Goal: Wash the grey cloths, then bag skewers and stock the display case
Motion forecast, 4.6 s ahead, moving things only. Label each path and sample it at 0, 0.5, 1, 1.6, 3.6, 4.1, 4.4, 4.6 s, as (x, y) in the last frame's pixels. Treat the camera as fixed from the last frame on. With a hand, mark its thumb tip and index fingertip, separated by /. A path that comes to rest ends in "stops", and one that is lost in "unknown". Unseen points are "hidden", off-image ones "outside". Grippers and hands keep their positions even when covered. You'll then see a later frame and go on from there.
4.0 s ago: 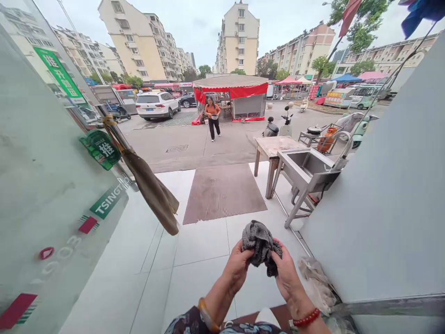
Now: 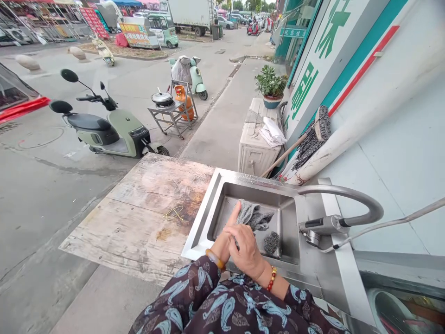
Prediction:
grey cloth: (252, 218) (251, 214) (258, 210) (251, 216) (250, 211) (242, 204) (248, 225) (237, 222)
left hand: (244, 212)/(250, 219) (241, 209)/(245, 205) (255, 216)/(259, 219) (254, 212)/(254, 208) unknown
right hand: (234, 239)/(224, 231) (243, 223)/(231, 213) (252, 208)/(241, 196) (262, 196)/(260, 185) (232, 225)/(228, 228) (245, 205)/(244, 216) (252, 194)/(247, 196) (239, 204)/(236, 198)

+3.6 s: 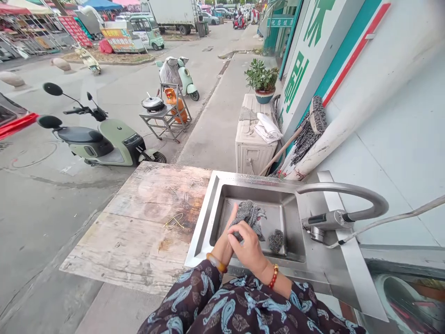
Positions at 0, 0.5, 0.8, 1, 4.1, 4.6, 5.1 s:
grey cloth: (249, 217) (241, 208) (249, 230) (238, 228) (258, 217) (269, 216) (260, 213)
right hand: (232, 234)/(228, 236) (244, 210)/(244, 221) (250, 197)/(246, 199) (238, 209)/(234, 203) (254, 216)/(253, 224) (255, 213)/(247, 209) (261, 205)/(258, 200)

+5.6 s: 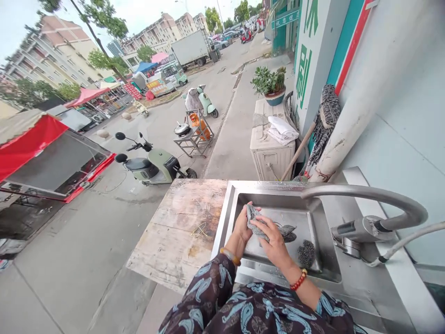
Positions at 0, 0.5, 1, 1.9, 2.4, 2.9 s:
grey cloth: (260, 225) (260, 225) (259, 238) (269, 235) (278, 245) (278, 234)
right hand: (258, 233)/(250, 223) (257, 223)/(254, 220) (253, 235)/(249, 229) (276, 210)/(275, 213) (269, 209)/(263, 204) (280, 204)/(276, 199)

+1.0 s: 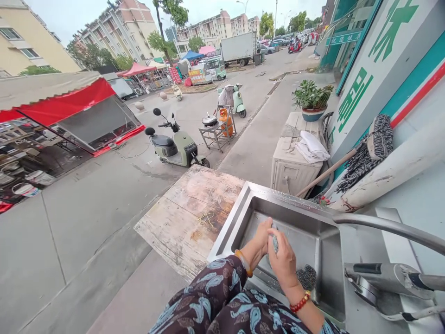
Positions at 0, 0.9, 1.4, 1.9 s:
grey cloth: (275, 241) (286, 242) (293, 254) (295, 244)
left hand: (275, 216)/(274, 227) (287, 234)/(284, 236) (295, 227)/(291, 237) (298, 225)/(296, 234)
right hand: (270, 236)/(267, 229) (300, 221)/(296, 224) (293, 217)/(287, 211) (305, 216)/(300, 211)

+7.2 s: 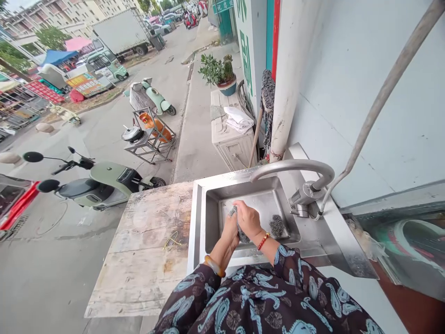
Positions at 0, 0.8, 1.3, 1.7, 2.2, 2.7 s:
grey cloth: (240, 225) (233, 219) (247, 229) (243, 218) (243, 218) (247, 211)
left hand: (242, 211)/(241, 216) (229, 207)/(241, 213) (247, 211)/(249, 214) (240, 210)/(236, 217) (236, 199)/(242, 207) (250, 208)/(247, 202)
right hand: (238, 209)/(231, 207) (237, 220)/(231, 220) (239, 199)/(238, 206) (235, 220)/(228, 220) (267, 212)/(261, 207) (267, 210)/(264, 201)

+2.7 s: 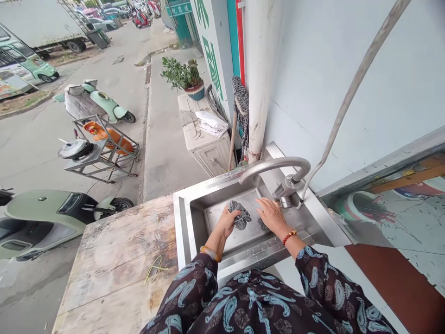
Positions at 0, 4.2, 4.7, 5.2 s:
grey cloth: (239, 214) (233, 205) (231, 199) (233, 207)
right hand: (258, 209)/(254, 201) (221, 215)/(217, 217) (227, 213)/(219, 202) (225, 211)/(220, 201)

